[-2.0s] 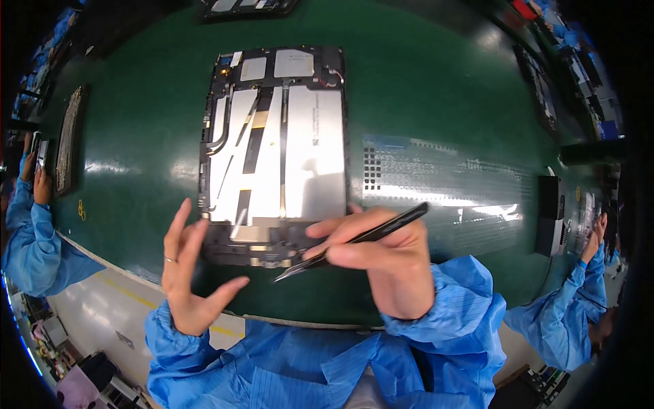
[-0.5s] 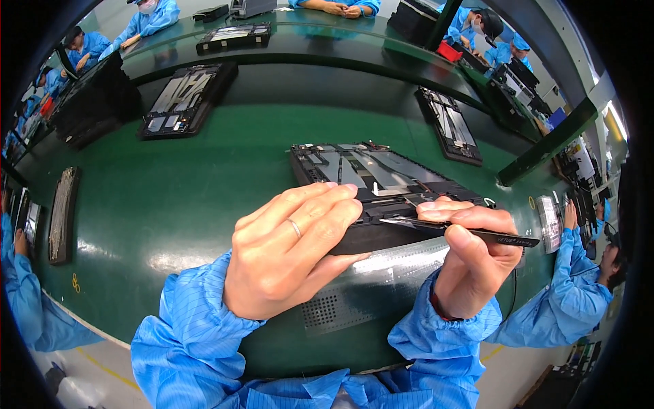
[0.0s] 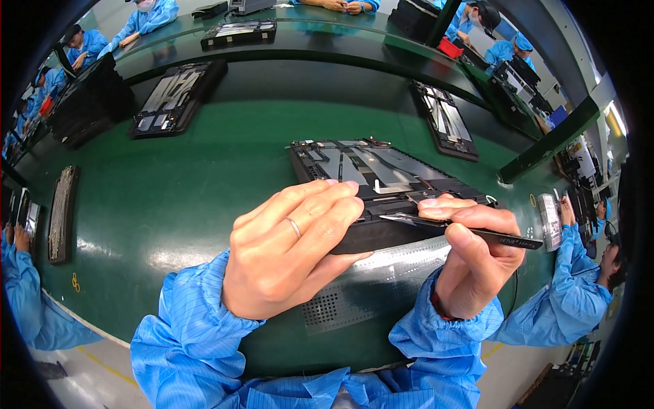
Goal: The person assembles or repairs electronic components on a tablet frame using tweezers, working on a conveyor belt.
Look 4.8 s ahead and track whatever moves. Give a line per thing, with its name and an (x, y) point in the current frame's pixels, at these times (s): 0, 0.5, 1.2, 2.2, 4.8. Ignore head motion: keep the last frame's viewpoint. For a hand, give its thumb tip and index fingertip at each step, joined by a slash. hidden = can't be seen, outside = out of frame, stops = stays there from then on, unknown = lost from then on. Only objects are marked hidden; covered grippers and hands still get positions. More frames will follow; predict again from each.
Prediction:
black tweezers: (462, 230) (484, 218) (530, 170) (425, 270) (473, 193)
open tablet frame on black foam tray: (383, 191) (445, 176) (460, 174) (399, 217) hidden
left hand: (349, 245)/(354, 202) (381, 229)/(406, 210) (376, 162)/(392, 140) (378, 256)/(386, 245) unknown
right hand: (448, 236)/(463, 217) (485, 224)/(489, 205) (533, 178)/(533, 167) (411, 280)/(410, 269) (469, 194)/(473, 183)

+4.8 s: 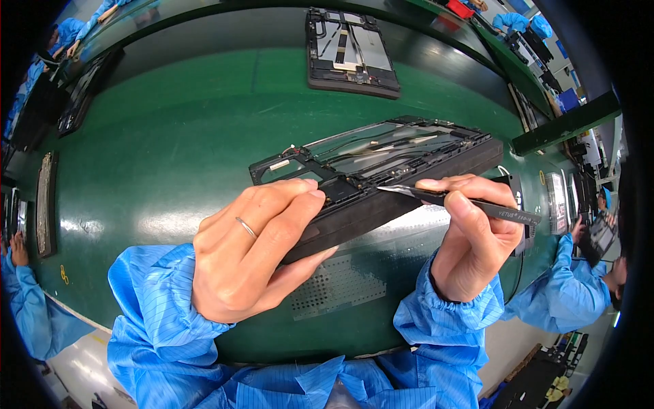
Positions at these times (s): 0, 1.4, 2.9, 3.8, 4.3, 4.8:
black tweezers: (460, 203) (387, 223) (353, 203) (345, 38) (539, 215) (519, 281)
open tablet frame on black foam tray: hidden (186, 62) (128, 75) stops
open tablet frame on black foam tray: (349, 51) (349, 51) (349, 51) (259, 49) (397, 162) (456, 218)
right hand: (453, 205)/(462, 187) (374, 226)/(378, 210) (349, 201)/(347, 195) (341, 33)/(332, 28) (556, 224)/(556, 205) (501, 289)/(525, 270)

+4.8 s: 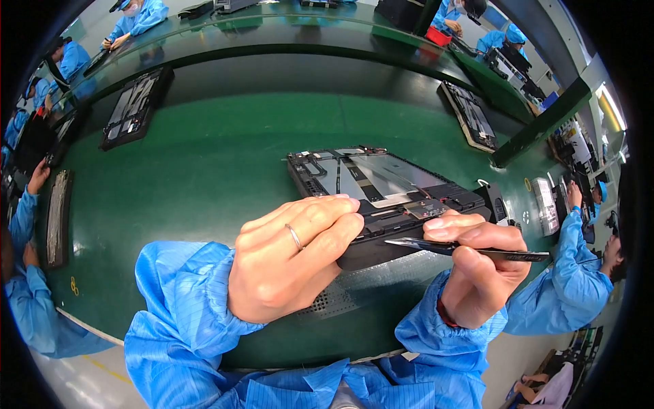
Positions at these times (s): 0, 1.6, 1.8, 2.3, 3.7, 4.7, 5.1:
black tweezers: (467, 249) (508, 230) (512, 230) (551, 187) (456, 256) (517, 216) (505, 205)
open tablet frame on black foam tray: (383, 196) (455, 186) (464, 186) (499, 190) (437, 204) (470, 194) (472, 187)
left hand: (330, 249)/(353, 219) (401, 234)/(429, 213) (415, 233)/(441, 218) (453, 216)/(475, 169) (409, 253)/(419, 237) (420, 236)/(443, 211) (418, 236)/(438, 206)
right hand: (453, 259)/(469, 239) (492, 236)/(508, 221) (496, 238)/(512, 220) (546, 179)/(547, 166) (441, 265)/(439, 257) (512, 220)/(509, 212) (502, 207)/(502, 198)

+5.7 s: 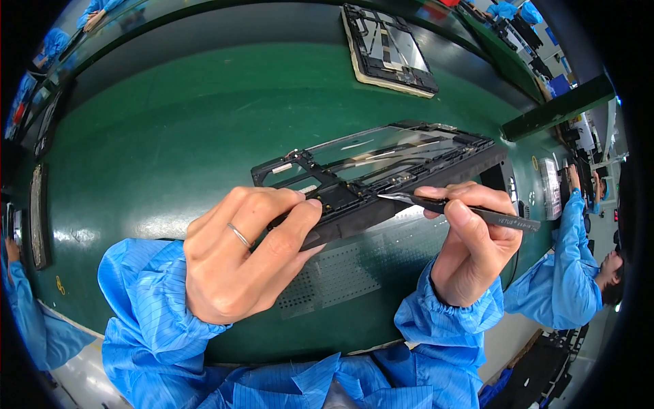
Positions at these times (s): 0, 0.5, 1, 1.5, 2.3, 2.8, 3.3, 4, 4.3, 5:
black tweezers: (460, 210) (453, 210) (464, 273) (443, 240) (354, 223) (350, 216) (351, 211) (365, 60) (334, 43) (556, 244)
open tablet frame on black foam tray: (378, 174) (373, 175) (369, 177) (170, 79) hidden hidden hidden (130, 67) stops
open tablet frame on cream-edged tray: (387, 50) (387, 50) (387, 50) (387, 50) (387, 50) (387, 50) (387, 50) (387, 50) (254, 59) (417, 167)
left hand: (297, 244)/(308, 206) (289, 248)/(306, 207) (282, 251)/(296, 213) (111, 115)/(117, 84) (273, 258)/(290, 220) (273, 278)/(295, 233) (272, 278)/(295, 232) (233, 100)/(212, 69) (244, 88)/(241, 54) (364, 253)/(402, 194)
right hand: (450, 213)/(455, 196) (445, 213)/(449, 198) (429, 262)/(466, 252) (425, 241)/(444, 223) (336, 227)/(336, 217) (334, 216)/(334, 206) (336, 212)/(336, 205) (359, 51)/(356, 49) (333, 36)/(331, 33) (570, 237)/(563, 223)

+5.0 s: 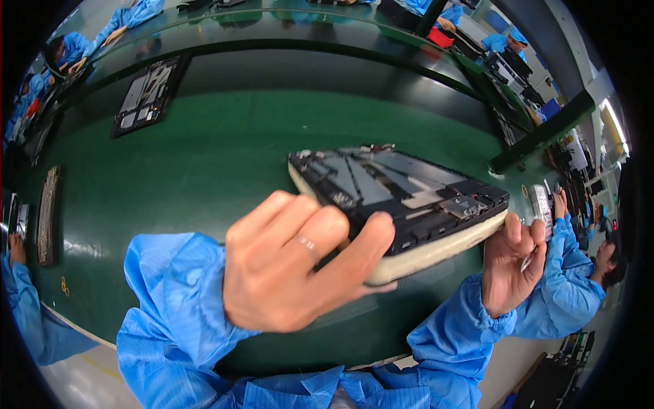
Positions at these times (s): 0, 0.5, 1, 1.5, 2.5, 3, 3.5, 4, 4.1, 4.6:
black tweezers: (529, 256) (488, 271) (493, 253) (503, 248) (506, 235) (506, 232) (519, 230) (538, 184) (521, 168) (515, 175)
open tablet frame on cream-edged tray: (396, 199) (402, 209) (406, 205) (417, 206) (425, 202) (427, 202) (432, 186) (464, 186) (457, 181) (417, 193)
left hand: (349, 266)/(372, 214) (364, 277)/(373, 233) (368, 269)/(386, 220) (387, 264)/(407, 218) (403, 254)/(422, 212) (409, 250)/(439, 225) (467, 246)/(498, 230) (414, 189)/(426, 160) (412, 187)/(426, 158) (388, 237)/(407, 216)
right hand: (542, 247)/(535, 235) (478, 276)/(494, 259) (491, 262)/(494, 240) (495, 254)/(507, 237) (504, 242)/(506, 226) (503, 238)/(505, 223) (504, 209)/(519, 195) (537, 185)/(535, 175) (525, 175)/(520, 165) (518, 175)/(511, 166)

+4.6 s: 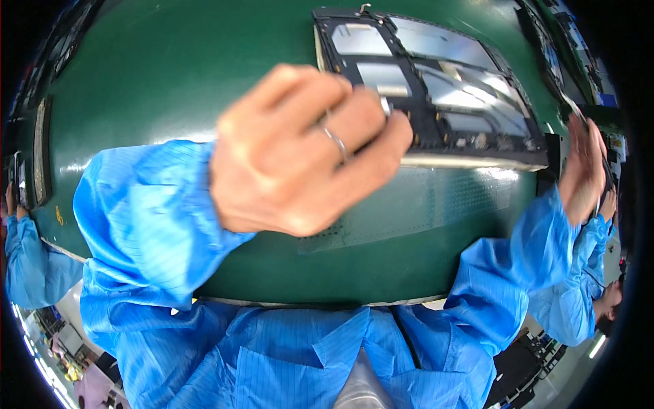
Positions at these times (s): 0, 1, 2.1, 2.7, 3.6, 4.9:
black tweezers: (588, 133) (421, 204) (560, 171) (566, 167) (564, 172) (518, 216)
open tablet frame on cream-edged tray: (434, 90) (413, 108) (500, 101) (503, 94) (503, 100) hidden
left hand: (352, 157)/(393, 121) (348, 165)/(379, 143) (354, 166)/(407, 95) (362, 162)/(411, 91) (357, 166)/(409, 95) outside
right hand: (592, 137)/(584, 117) (390, 205)/(392, 191) (556, 172)/(563, 155) (562, 168)/(571, 149) (560, 175)/(569, 156) (490, 196)/(521, 188)

